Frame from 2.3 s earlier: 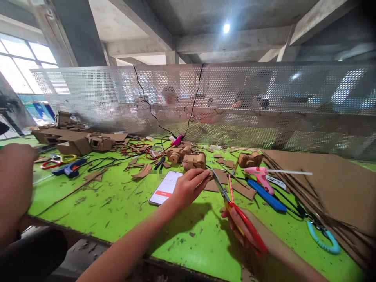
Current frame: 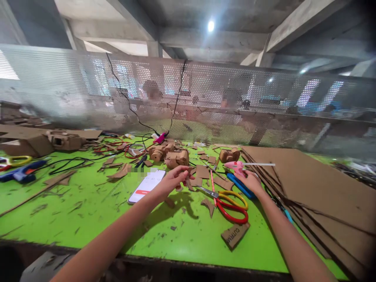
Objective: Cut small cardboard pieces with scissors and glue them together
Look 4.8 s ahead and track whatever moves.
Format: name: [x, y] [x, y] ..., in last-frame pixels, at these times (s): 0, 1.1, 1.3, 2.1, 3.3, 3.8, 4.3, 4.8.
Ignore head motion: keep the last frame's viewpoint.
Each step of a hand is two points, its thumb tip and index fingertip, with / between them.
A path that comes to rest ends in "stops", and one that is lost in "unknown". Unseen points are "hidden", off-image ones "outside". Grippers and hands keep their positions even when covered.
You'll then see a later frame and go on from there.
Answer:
pink hot glue gun: hidden [234, 189] [234, 189] hidden [250, 163] [247, 170] stops
small cardboard strip: [191, 175] [195, 181] [195, 182] [196, 182] [195, 183] [195, 182] [194, 177] [199, 181]
left hand: [191, 172]/[191, 171] [195, 183]/[196, 176] [195, 184]/[196, 177] [195, 185]/[197, 178] [195, 187]/[198, 180] [195, 185]/[197, 178] [193, 180]/[192, 174] [195, 184]/[194, 177]

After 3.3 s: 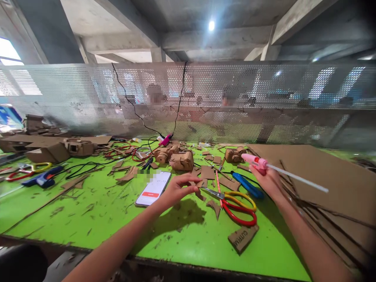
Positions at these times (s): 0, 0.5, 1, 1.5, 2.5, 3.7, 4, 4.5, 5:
pink hot glue gun: [257, 163] [254, 170] [253, 169] stops
small cardboard strip: [199, 185] [199, 183] [197, 179] [203, 183] [211, 199] [211, 211] stops
left hand: [199, 188]/[202, 182] [199, 186]/[201, 180] [196, 182]/[196, 176] [199, 185]/[198, 178] [207, 200]/[212, 195] [206, 206]/[202, 209] [207, 214]/[203, 215] [211, 214]/[204, 217] [211, 215]/[204, 217]
right hand: [250, 169]/[250, 168] [250, 175]/[254, 178] [254, 182]/[262, 179] [225, 191]/[222, 179] [218, 200]/[218, 206] [218, 207]/[217, 212] [213, 210]/[216, 215] [210, 211]/[216, 216] [209, 213]/[217, 217]

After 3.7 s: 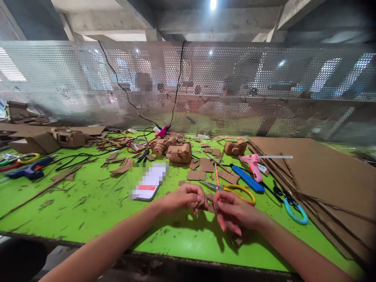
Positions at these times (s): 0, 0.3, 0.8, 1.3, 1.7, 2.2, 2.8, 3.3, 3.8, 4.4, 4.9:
left hand: [204, 200]/[200, 203] [205, 208]/[201, 209] [210, 208]/[202, 211] [209, 209]/[203, 211] [207, 210]/[203, 213] [209, 213]/[203, 214] [209, 215]/[203, 216] [209, 216]/[203, 217] [208, 215]/[203, 216] [209, 212]/[203, 214] [208, 203]/[202, 207]
right hand: [218, 201]/[216, 206] [212, 204]/[215, 209] [209, 205]/[215, 210] [208, 207]/[215, 211] [206, 210]/[215, 212] [205, 212]/[216, 216] [206, 216]/[215, 218] [208, 216]/[215, 217] [209, 214]/[214, 217] [207, 213]/[213, 215] [208, 202]/[211, 208]

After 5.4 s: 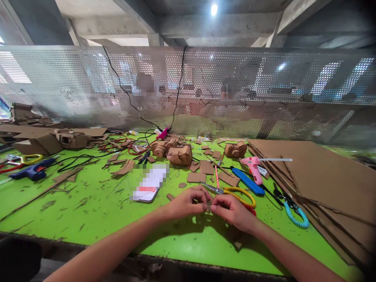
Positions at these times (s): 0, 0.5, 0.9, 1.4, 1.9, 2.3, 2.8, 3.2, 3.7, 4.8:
small cardboard strip: [209, 206] [208, 209] [209, 210] [208, 209] [208, 210] [208, 209] [210, 200] [212, 199] stops
left hand: [206, 209]/[202, 211] [209, 213]/[201, 214] [211, 215]/[200, 215] [211, 215]/[201, 214] [211, 215]/[201, 214] [210, 215]/[202, 216] [207, 201]/[209, 204] [207, 202]/[211, 203] [206, 206]/[211, 204] [207, 204]/[213, 202]
right hand: [207, 208]/[215, 214] [209, 213]/[214, 219] [206, 215]/[215, 221] [209, 215]/[214, 221] [209, 214]/[214, 221] [209, 215]/[213, 221] [213, 203]/[210, 205] [216, 205]/[213, 206] [218, 210]/[214, 208] [216, 206]/[214, 208]

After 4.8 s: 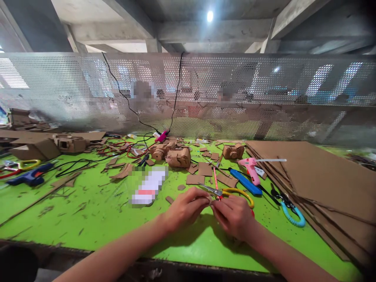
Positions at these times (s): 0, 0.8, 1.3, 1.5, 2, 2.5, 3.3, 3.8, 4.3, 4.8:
left hand: [205, 205]/[211, 203] [206, 203]/[210, 204] [208, 205]/[208, 209] [207, 205]/[208, 210] [207, 206]/[208, 211] [207, 207]/[208, 211] [206, 211]/[206, 214] [206, 216]/[207, 218] [203, 196]/[202, 199] [203, 200]/[200, 202]
right hand: [215, 207]/[212, 209] [213, 207]/[214, 213] [212, 208]/[217, 215] [212, 209]/[217, 216] [211, 209]/[217, 216] [211, 209]/[216, 216] [213, 213]/[218, 220] [212, 213]/[212, 219] [212, 202]/[211, 189] [209, 207]/[207, 195]

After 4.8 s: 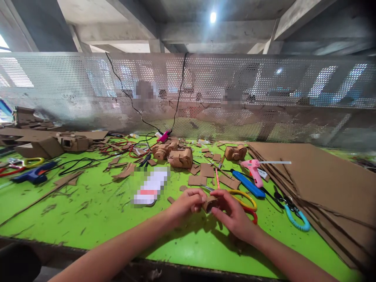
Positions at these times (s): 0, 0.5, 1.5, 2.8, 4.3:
right hand: [212, 209]/[209, 196] [212, 210]/[210, 200] [210, 211]/[208, 196] [210, 204]/[206, 203] [214, 191]/[215, 201]

